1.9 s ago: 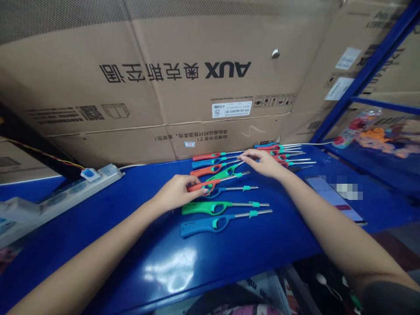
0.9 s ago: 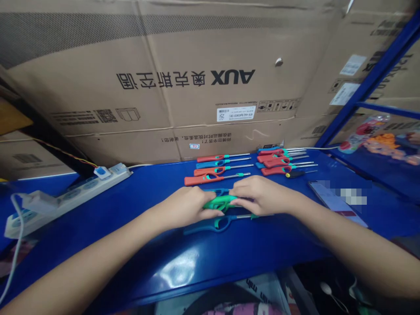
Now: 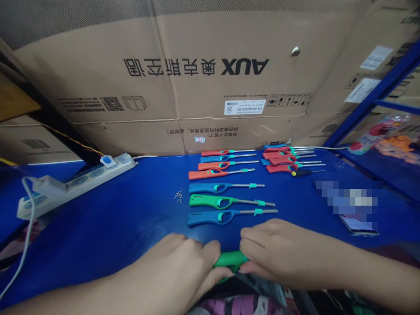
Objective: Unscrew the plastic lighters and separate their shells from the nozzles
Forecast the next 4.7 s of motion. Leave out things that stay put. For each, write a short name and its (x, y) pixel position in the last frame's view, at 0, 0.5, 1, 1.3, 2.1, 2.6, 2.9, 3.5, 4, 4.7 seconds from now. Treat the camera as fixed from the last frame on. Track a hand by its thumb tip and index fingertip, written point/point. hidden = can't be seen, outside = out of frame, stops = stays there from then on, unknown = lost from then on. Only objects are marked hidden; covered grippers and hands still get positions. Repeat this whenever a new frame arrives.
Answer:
green utility lighter: (228, 260) (225, 265) (197, 253) (200, 240) (216, 189) (219, 179) stops
orange utility lighter: (223, 164) (223, 164) (223, 164) (223, 164) (223, 164) (224, 164) (225, 175) (219, 171) stops
blue utility lighter: (224, 158) (224, 158) (224, 158) (224, 158) (224, 158) (224, 158) (224, 158) (224, 158) (223, 159) (214, 196)
left hand: (228, 271)/(208, 269) (239, 301)/outside (211, 275)/(208, 287) (210, 255)/(211, 265) (222, 194)/(222, 192) (227, 174)/(226, 166) (222, 176)/(221, 174) (217, 183)/(215, 174) (222, 168)/(222, 158) (206, 207)/(204, 201)
right hand: (242, 270)/(252, 261) (241, 283)/(253, 271) (270, 230)/(280, 232) (268, 231)/(265, 231) (237, 160)/(235, 170) (232, 164)/(231, 162) (232, 178)/(232, 177) (239, 161)/(235, 161) (230, 162)/(230, 160) (252, 193)/(247, 189)

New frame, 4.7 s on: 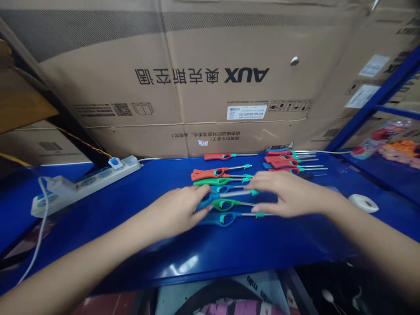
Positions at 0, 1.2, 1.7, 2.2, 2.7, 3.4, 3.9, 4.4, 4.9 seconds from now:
blue utility lighter: (227, 219) (227, 219) (227, 219) (227, 219) (227, 219) (230, 210) (229, 195) (228, 183) (228, 183)
green utility lighter: (225, 205) (225, 205) (225, 205) (225, 205) (225, 205) (227, 200) (224, 176) (221, 172) (221, 172)
blue utility lighter: (222, 190) (222, 190) (222, 190) (222, 190) (222, 190) (222, 190) (220, 173) hidden hidden
blue utility lighter: (217, 197) (218, 165) stops
red utility lighter: (225, 157) (231, 222) (223, 255) (224, 242) (213, 271) (228, 219) (228, 188) (222, 179) (223, 177)
left hand: (208, 208)/(206, 203) (225, 226)/(216, 229) (206, 261)/(204, 260) (229, 256)/(218, 255) unknown
right hand: (252, 195)/(248, 191) (245, 226)/(255, 224) (241, 259)/(247, 255) (238, 253)/(248, 253) (260, 271)/(274, 280) (259, 218)/(255, 206) (248, 182)/(249, 175) (287, 173)/(278, 161) (286, 174)/(269, 155)

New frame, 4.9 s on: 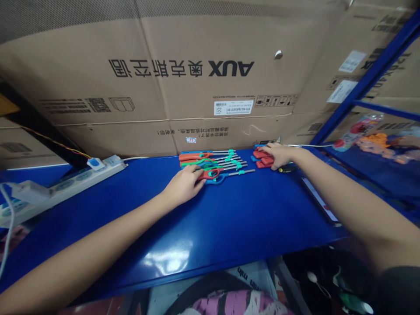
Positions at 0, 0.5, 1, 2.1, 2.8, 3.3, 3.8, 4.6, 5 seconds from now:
red utility lighter: hidden hidden hidden hidden (216, 190) (215, 184) (210, 209) (186, 212) (201, 208)
red utility lighter: hidden hidden hidden hidden (217, 210) (220, 218) stops
left hand: (204, 180)/(204, 175) (204, 185)/(204, 172) (195, 189)/(196, 175) (198, 193)/(200, 189) (211, 223)/(213, 193) (204, 197)/(207, 181) (208, 220)/(201, 216) (173, 223)/(173, 216) (187, 213)/(181, 215)
right hand: (274, 168)/(259, 151) (274, 169)/(260, 153) (270, 163)/(261, 157) (205, 215)/(198, 198) (236, 189)/(234, 188) (231, 185)/(227, 181) (224, 213)/(231, 211) (254, 194)/(248, 189) (240, 203)/(235, 202)

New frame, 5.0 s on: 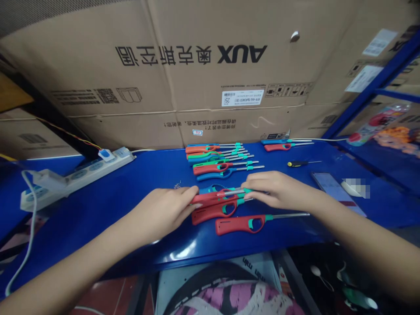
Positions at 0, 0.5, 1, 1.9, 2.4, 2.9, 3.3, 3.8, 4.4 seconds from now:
red utility lighter: (209, 198) (211, 154) (213, 154) (213, 154) (213, 154) (213, 154) (213, 154) hidden hidden
blue utility lighter: (215, 188) (216, 190) (219, 176) (220, 224) (217, 228) (222, 259) (197, 235) (211, 168) (212, 158)
left hand: (195, 203)/(189, 204) (204, 160)/(205, 155) (219, 188)/(220, 172) (213, 234)/(213, 228) (228, 249)/(225, 225) (227, 274)/(220, 271) (189, 252)/(183, 252) (209, 171)/(205, 172) (213, 158)/(217, 157)
right hand: (247, 195)/(243, 193) (235, 191)/(233, 189) (235, 179)/(229, 173) (235, 226)/(232, 218) (237, 229)/(229, 224) (241, 266)/(252, 270) (255, 234)/(260, 238) (243, 184)/(243, 172) (246, 199)/(237, 195)

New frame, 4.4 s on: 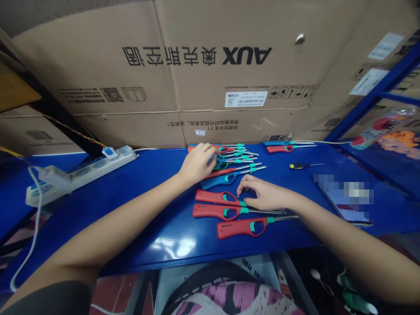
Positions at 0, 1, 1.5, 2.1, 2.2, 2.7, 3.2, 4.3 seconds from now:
red utility lighter: (228, 199) (199, 213) (207, 192) (208, 193) (208, 195) (210, 193) (207, 192) (215, 150)
left hand: (216, 158)/(219, 157) (194, 225)/(179, 231) (207, 201)/(201, 203) (207, 203)/(203, 204) (206, 205)/(202, 205) (205, 203)/(207, 202) (200, 203)/(203, 201) (214, 154)/(214, 148)
right hand: (248, 200)/(239, 196) (262, 218)/(265, 218) (262, 192)/(249, 181) (261, 198)/(253, 191) (262, 198)/(254, 191) (265, 193)/(261, 191) (272, 187)/(266, 182) (242, 211)/(243, 208)

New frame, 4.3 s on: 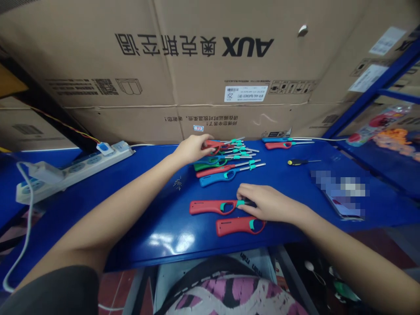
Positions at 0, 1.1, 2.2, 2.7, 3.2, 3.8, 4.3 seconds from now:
red utility lighter: (226, 207) (205, 208) (221, 159) (221, 159) hidden hidden hidden
red utility lighter: (256, 225) (256, 225) (225, 218) (208, 205) (221, 160) (225, 157) (225, 157)
red utility lighter: (286, 145) (286, 145) (286, 145) (286, 145) (287, 145) (283, 143) (246, 206)
blue utility lighter: (283, 140) (283, 140) (283, 140) (283, 140) (285, 140) (282, 139) (239, 202)
right hand: (241, 207)/(242, 204) (264, 200)/(259, 193) (240, 220)/(243, 217) (257, 194)/(251, 191) (285, 143)/(280, 138) (283, 143)/(281, 142) (249, 205)/(243, 202)

